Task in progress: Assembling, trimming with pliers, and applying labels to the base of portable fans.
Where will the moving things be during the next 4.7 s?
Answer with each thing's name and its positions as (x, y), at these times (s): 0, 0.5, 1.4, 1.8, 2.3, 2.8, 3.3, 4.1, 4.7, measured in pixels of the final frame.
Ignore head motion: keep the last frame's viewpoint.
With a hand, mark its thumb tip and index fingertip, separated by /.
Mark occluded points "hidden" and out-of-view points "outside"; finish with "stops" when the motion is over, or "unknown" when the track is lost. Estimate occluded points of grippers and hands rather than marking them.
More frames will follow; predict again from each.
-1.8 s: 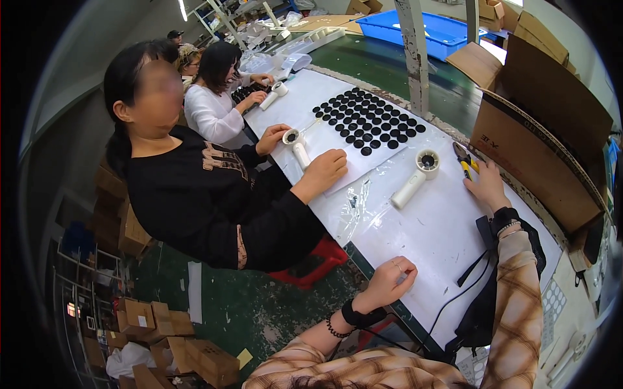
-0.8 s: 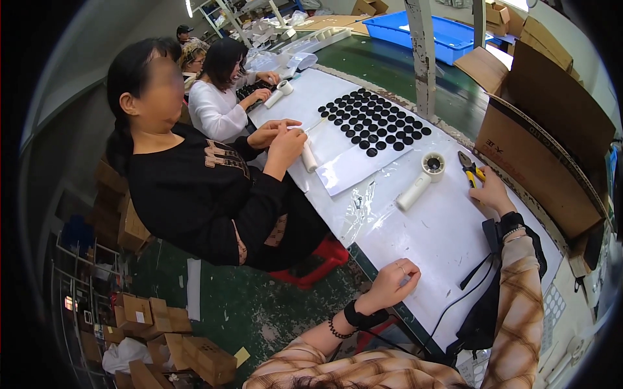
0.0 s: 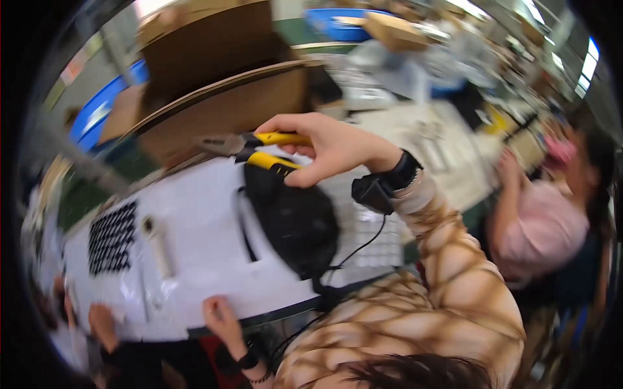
yellow-handled pliers: (255, 150) (471, 161) stops
white portable fan: hidden (441, 153) (441, 153) (441, 153) (441, 153) (410, 147) (365, 159) (355, 154) (344, 153)
white portable fan: hidden (445, 149) (445, 149) (445, 149) (445, 149) (445, 149) (445, 149) (440, 148) (394, 146)
left hand: (218, 303)/(219, 304) (213, 297)/(214, 299) (248, 295)/(247, 293) (293, 306)/(292, 280) (299, 284)/(303, 252) (366, 244)/(369, 220) (378, 171)/(372, 153) (359, 158)/(363, 153) (348, 152)/(352, 153)
right hand: (288, 183)/(256, 143) (463, 180)/(470, 161) (502, 242)/(494, 213) (571, 264)/(565, 217) (471, 165)/(466, 148) (409, 164)/(412, 149) (371, 191)/(384, 146) (441, 157)/(449, 144) (389, 153)/(383, 143)

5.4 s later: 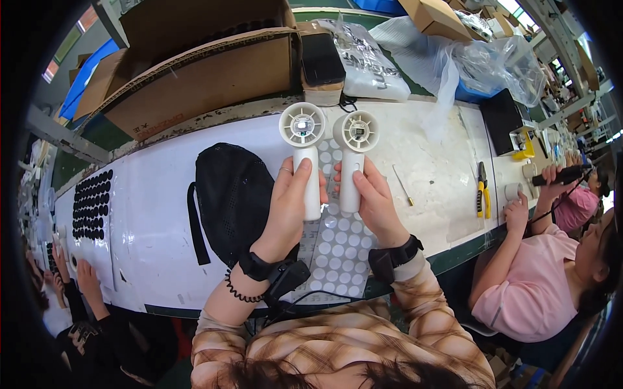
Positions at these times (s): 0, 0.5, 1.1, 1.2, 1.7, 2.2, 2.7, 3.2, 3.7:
white portable fan: (306, 159) (310, 161) (311, 161) (311, 162) (316, 164) (317, 164) (318, 162) (329, 158) (312, 162)
white portable fan: (353, 159) (366, 159) (364, 161) (362, 161) (361, 162) (357, 161) (362, 156) (392, 139) (380, 136)
left hand: (307, 160)/(315, 161) (313, 165)/(318, 164) (310, 164)/(318, 165) (308, 163)/(318, 166) (315, 166)/(323, 169) (318, 170)/(325, 168) (320, 170)/(325, 167) (330, 168)/(335, 165) (320, 174)/(324, 169)
right hand: (358, 172)/(344, 156) (369, 165)/(358, 157) (367, 163)/(357, 160) (367, 162)/(356, 160) (367, 164)/(356, 161) (361, 169)/(352, 159) (365, 166)/(358, 153) (384, 163)/(392, 141) (372, 160)/(390, 131)

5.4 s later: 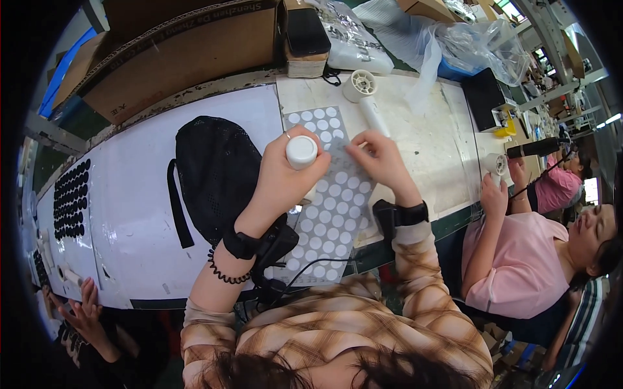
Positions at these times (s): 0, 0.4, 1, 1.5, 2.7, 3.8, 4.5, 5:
white portable fan: (302, 153) (315, 165) (305, 161) (338, 152) (340, 195) (344, 205) stops
gray sheet of round labels: (329, 214) (348, 190) (329, 198) (345, 207) (352, 221) stops
left hand: (328, 158)/(319, 152) (342, 175)/(334, 162) (330, 168)/(324, 160) (350, 163)/(339, 157) (360, 201)/(351, 195) (365, 210)/(362, 189) stops
right hand: (345, 156)/(352, 141) (376, 127)/(371, 117) (347, 164)/(344, 143) (368, 158)/(368, 152) (392, 174)/(391, 173) (351, 200)/(362, 195) (351, 200)/(361, 192) (350, 198)/(359, 189)

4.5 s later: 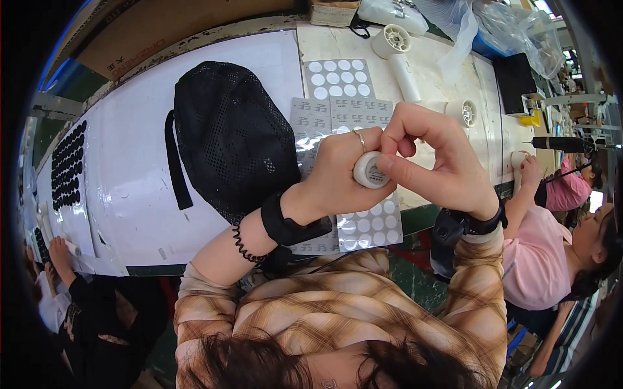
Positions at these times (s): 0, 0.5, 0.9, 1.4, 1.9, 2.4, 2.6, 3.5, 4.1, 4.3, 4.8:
white portable fan: (371, 170) (371, 170) (369, 172) (377, 164) (393, 161) (372, 162) (384, 166) (114, 268) (104, 220) (104, 209) (98, 191)
left hand: (399, 178)/(396, 156) (398, 178)/(398, 154) (396, 180)/(396, 156) (403, 173)/(395, 154) (416, 163)/(407, 143) (396, 148)/(388, 142) (403, 149)/(394, 146) (123, 225)/(132, 217) (132, 175)/(124, 178) (133, 170)/(123, 173) (137, 183)/(124, 174)
right hand: (385, 165)/(398, 157) (384, 163)/(395, 153) (382, 164)/(395, 155) (391, 160)/(405, 149) (393, 152)/(383, 99) (388, 120)/(371, 90) (399, 126)/(383, 95) unknown

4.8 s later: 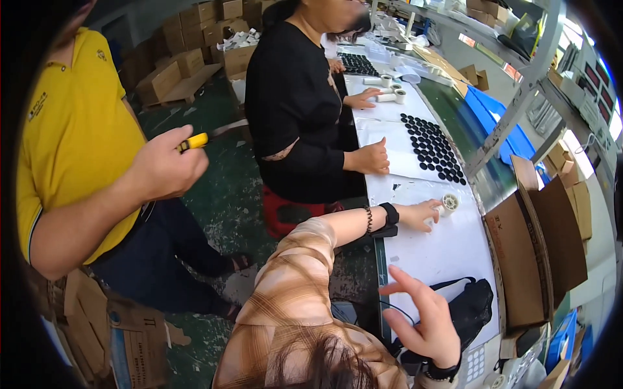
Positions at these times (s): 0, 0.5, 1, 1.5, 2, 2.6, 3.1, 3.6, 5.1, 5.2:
white portable fan: (491, 385) (491, 385) (491, 385) (491, 385) (485, 387) (473, 367) (461, 360) stops
left hand: (426, 233)/(434, 223) (447, 234)/(454, 223) (444, 252)/(448, 244) (431, 276)/(437, 274) (438, 337)/(446, 339) (463, 376)/(471, 370) (459, 363)/(460, 366) stops
right hand: (390, 317)/(391, 276) (425, 279)/(472, 212) (407, 323)/(408, 318) outside outside (446, 385)/(472, 385) (429, 373)/(458, 372) (426, 372)/(454, 372) unknown

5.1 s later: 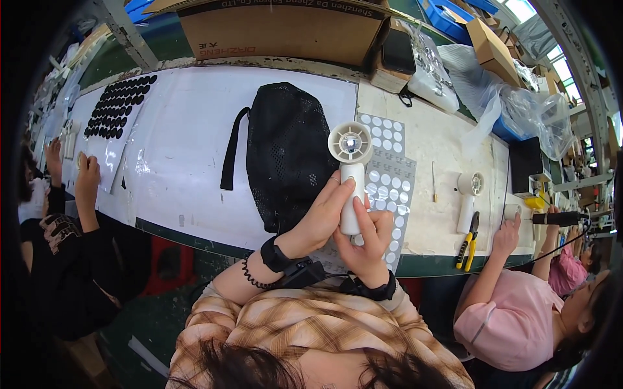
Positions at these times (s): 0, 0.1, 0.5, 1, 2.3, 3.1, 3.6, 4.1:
white portable fan: (351, 176) (351, 176) (365, 181) (373, 212) (358, 185) (360, 202) (358, 189) (371, 217)
gray sheet of round labels: (389, 208) (389, 208) (389, 208) (389, 208) (382, 223) (380, 229) (381, 223) (377, 235)
left hand: (348, 179)/(363, 174) (348, 179)/(362, 174) (355, 197)/(364, 183) (371, 230)/(385, 204) (372, 199)/(369, 176) (371, 210)/(373, 173) (374, 202)/(371, 167) (385, 239)/(375, 202)

